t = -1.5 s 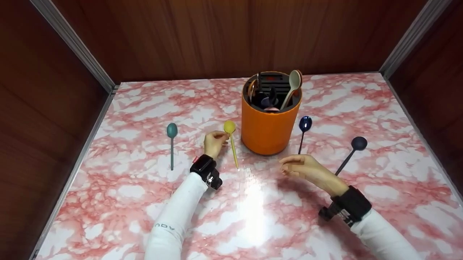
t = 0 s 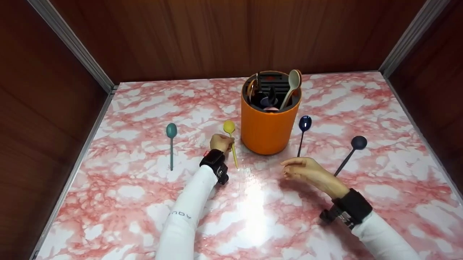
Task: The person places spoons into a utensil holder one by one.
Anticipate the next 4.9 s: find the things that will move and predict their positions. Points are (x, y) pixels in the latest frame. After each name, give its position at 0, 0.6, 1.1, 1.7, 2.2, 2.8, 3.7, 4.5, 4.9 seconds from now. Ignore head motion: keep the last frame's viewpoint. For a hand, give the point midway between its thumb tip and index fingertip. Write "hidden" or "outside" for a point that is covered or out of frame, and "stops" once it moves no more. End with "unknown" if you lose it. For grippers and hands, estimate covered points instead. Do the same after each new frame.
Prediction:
yellow spoon: (233, 142) (233, 142) (232, 144) (230, 144) (230, 144) (232, 144) (236, 147) (247, 149) (251, 150)
left hand: (237, 138) (236, 140) (234, 141) (236, 140) (235, 139) (237, 138) (241, 141) (252, 143) (256, 145)
right hand: (287, 165) (286, 166) (283, 165) (282, 164) (282, 163) (282, 163) (278, 162) (272, 162) (270, 164)

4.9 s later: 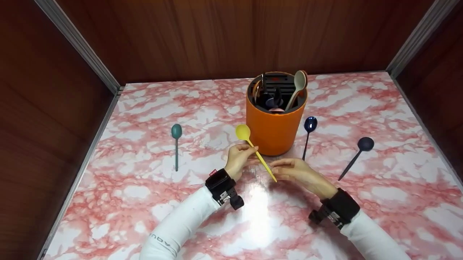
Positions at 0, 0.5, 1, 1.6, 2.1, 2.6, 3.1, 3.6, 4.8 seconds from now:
yellow spoon: (256, 152) (257, 151) (259, 147) (259, 140) (259, 134) (259, 128) (259, 119) (255, 106) (246, 82)
left hand: (261, 146) (261, 145) (261, 141) (262, 134) (262, 127) (261, 119) (261, 111) (257, 98) (250, 76)
right hand: (275, 165) (274, 169) (274, 167) (276, 160) (276, 156) (278, 151) (277, 144) (279, 147) (285, 154)

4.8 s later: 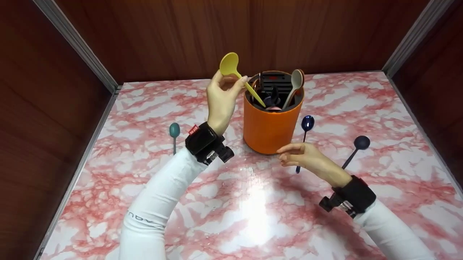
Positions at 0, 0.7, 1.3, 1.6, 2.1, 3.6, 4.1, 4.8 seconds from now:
yellow spoon: (244, 81) (249, 89) (250, 92) (251, 95) (265, 102) stops
left hand: (247, 75) (252, 84) (256, 92) (256, 96) (246, 105) (183, 128) (177, 133) (179, 139)
right hand: (282, 152) (283, 153) (283, 154) (283, 154) (284, 156) (291, 162) (293, 164) (296, 164)

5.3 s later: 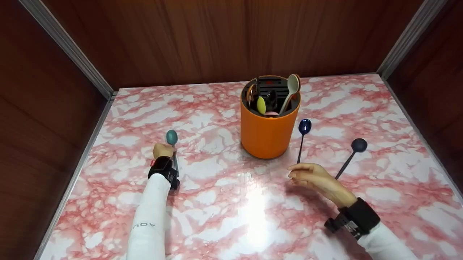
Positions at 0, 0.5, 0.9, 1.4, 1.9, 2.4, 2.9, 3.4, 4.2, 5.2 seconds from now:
teal spoon: (174, 152) (184, 153) (200, 156) (218, 160) (235, 164) (251, 167) (255, 168) (257, 165) (258, 159) (256, 142)
left hand: (179, 146) (190, 147) (205, 149) (223, 154) (237, 157) (253, 160) (257, 161) (259, 158) (259, 150) (257, 131)
right hand: (294, 170) (291, 171) (287, 173) (279, 175) (274, 176) (268, 177) (267, 179) (269, 177) (272, 172) (273, 155)

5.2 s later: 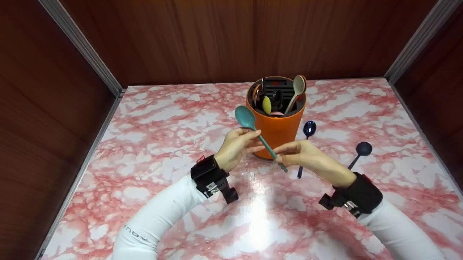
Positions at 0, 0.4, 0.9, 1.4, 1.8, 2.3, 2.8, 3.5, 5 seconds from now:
teal spoon: (261, 138) (261, 128) (257, 122) (245, 104) (233, 87) (238, 81) (247, 89) (253, 96) (255, 97)
left hand: (262, 130) (261, 120) (257, 112) (246, 96) (235, 80) (240, 74) (251, 82) (258, 94) (257, 119)
right hand: (277, 154) (276, 146) (275, 142) (279, 143) (283, 148) (287, 151) (287, 152) (288, 154) (292, 159)

